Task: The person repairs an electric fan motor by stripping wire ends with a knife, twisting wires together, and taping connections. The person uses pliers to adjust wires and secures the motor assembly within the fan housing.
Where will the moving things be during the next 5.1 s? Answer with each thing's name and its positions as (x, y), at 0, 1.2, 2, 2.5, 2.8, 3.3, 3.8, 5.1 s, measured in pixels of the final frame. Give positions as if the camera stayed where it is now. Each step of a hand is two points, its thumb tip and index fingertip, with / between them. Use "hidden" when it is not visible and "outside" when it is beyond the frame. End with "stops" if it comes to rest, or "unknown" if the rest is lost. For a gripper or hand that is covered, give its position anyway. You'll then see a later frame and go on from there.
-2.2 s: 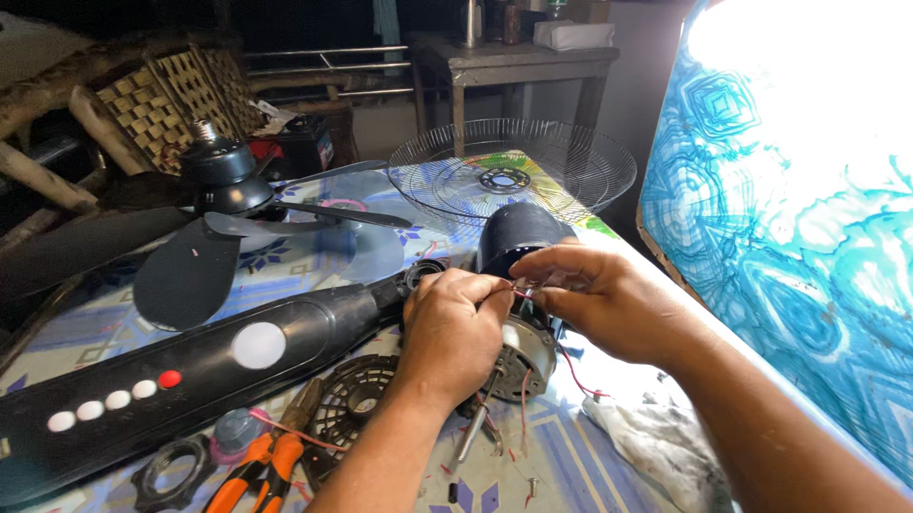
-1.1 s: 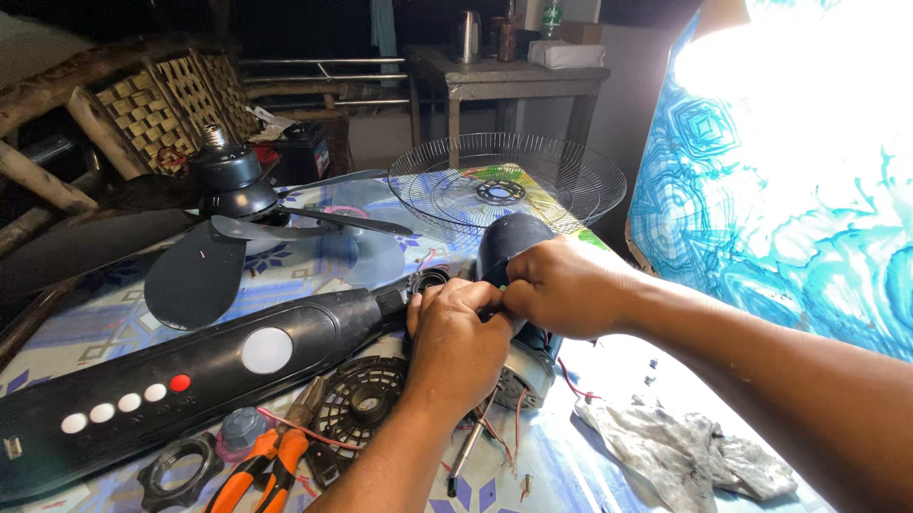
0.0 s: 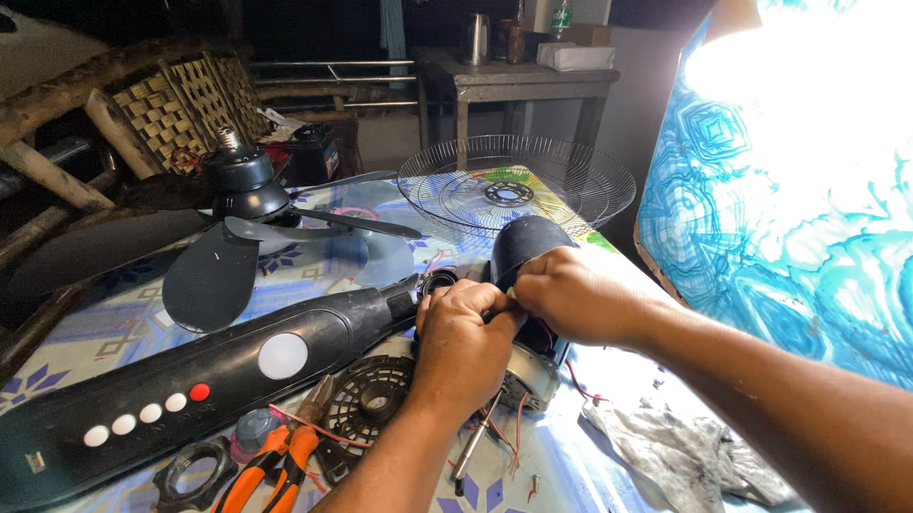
orange and black pliers: (290, 447) (290, 447) (290, 447) (341, 409) (377, 343) (344, 343) (394, 281) (449, 317)
metal fan motor with shaft and wires: (528, 363) (525, 362) (520, 357) (527, 310) (528, 286) (519, 297) (517, 315) (522, 345)
left hand: (519, 312)/(512, 310) (516, 309)/(507, 312) (508, 304)/(509, 301) (382, 334)/(372, 327) (373, 367)/(366, 350) (334, 330)/(331, 345) (355, 307)/(388, 270) (394, 383)/(427, 326)
right hand: (532, 294)/(551, 316) (516, 289)/(538, 313) (526, 302)/(533, 302) (523, 323)/(538, 277) (533, 295)/(564, 248) (518, 296)/(546, 261) (521, 346)/(523, 266) (525, 385)/(523, 294)

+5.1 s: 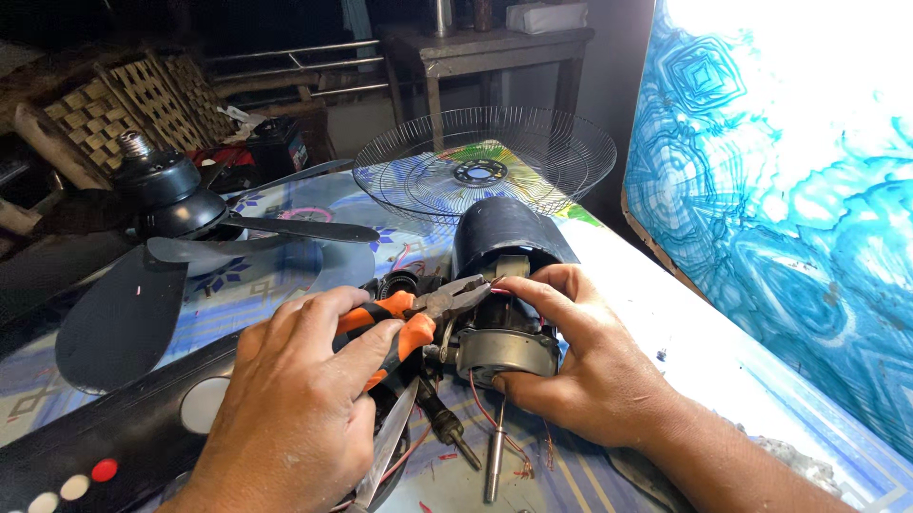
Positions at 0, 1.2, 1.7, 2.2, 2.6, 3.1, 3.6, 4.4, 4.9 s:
orange and black pliers: (399, 328) (398, 343) (391, 358) (386, 356) (388, 348) (384, 410) (381, 394) (390, 393) (381, 391)
metal fan motor with shaft and wires: (506, 342) (495, 346) (493, 350) (493, 352) (494, 352) (497, 359) (486, 356) stops
left hand: (358, 405)/(390, 333) (385, 388)/(416, 339) (392, 416)/(406, 355) (394, 394)/(383, 318) (365, 375)/(387, 311) (356, 435)/(408, 427) (312, 384)/(410, 369) (321, 386)/(412, 396) (315, 377)/(351, 415)
right hand: (513, 388)/(501, 282) (490, 318)/(486, 298) (481, 325)/(478, 314) (483, 330)/(474, 319) (493, 322)/(482, 314) (487, 326)/(478, 311) stops

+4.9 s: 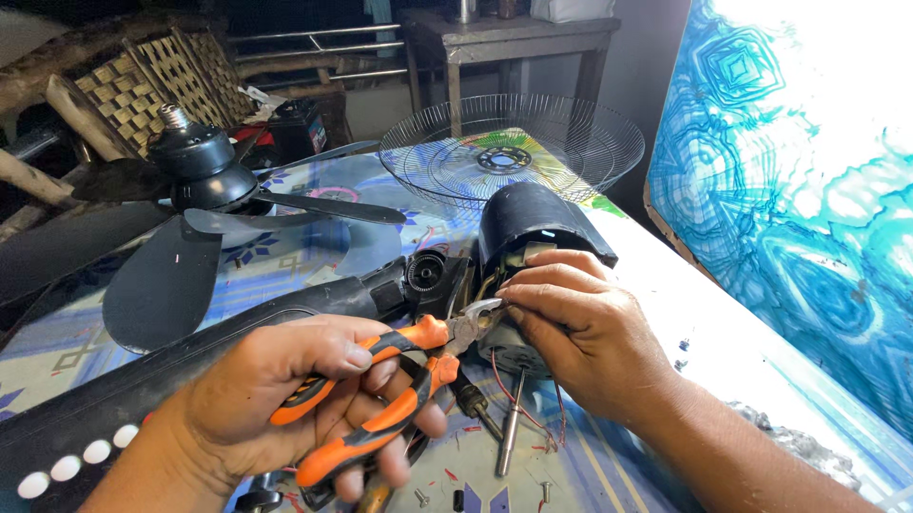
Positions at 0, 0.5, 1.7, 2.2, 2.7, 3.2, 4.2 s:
orange and black pliers: (417, 362) (419, 362) (418, 364) (420, 350) (403, 319) (441, 357) (443, 350)
left hand: (350, 347)/(383, 386) (345, 346)/(380, 387) (374, 375)/(428, 378) (379, 421)/(360, 411) (356, 318)/(417, 329) (358, 343)/(447, 340) (388, 332)/(472, 325)
right hand: (516, 314)/(505, 295) (516, 316)/(502, 297) (520, 322)/(505, 302) (515, 316)/(503, 301) (515, 313)/(505, 296) (518, 312)/(505, 295) (527, 286)/(518, 272)

